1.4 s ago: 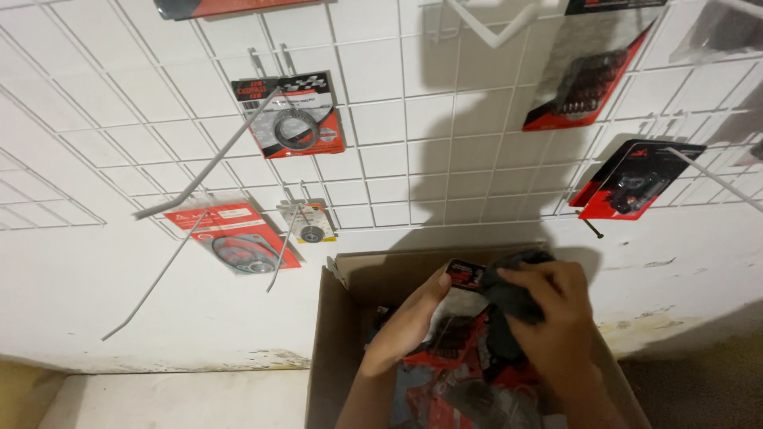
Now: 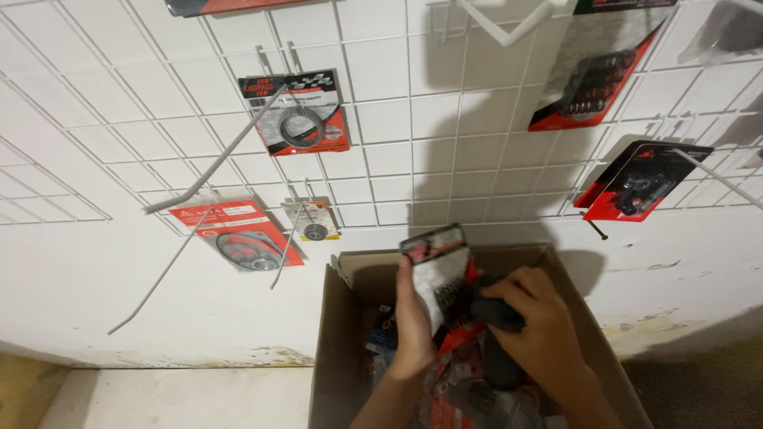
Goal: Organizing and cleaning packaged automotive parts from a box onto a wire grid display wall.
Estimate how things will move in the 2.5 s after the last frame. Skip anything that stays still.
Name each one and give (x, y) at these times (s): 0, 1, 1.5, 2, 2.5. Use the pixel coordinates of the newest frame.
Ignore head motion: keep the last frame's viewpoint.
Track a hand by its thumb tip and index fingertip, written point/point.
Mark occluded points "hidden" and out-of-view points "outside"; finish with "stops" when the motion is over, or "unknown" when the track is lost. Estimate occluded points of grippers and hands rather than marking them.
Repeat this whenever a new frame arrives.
red and black blister pack of springs: (446, 286) (450, 287) (461, 282) (476, 289) (475, 288)
dark gray cleaning cloth: (500, 334) (485, 363) (492, 349) (501, 310) (505, 321)
left hand: (401, 265)/(437, 246) (439, 306)/(441, 263) (448, 299)/(449, 256) (459, 290)/(483, 267) (439, 277)/(452, 256)
right hand: (492, 326)/(487, 295) (478, 348)/(473, 311) (493, 337)/(485, 296) (507, 336)/(486, 299) (514, 313)/(506, 274)

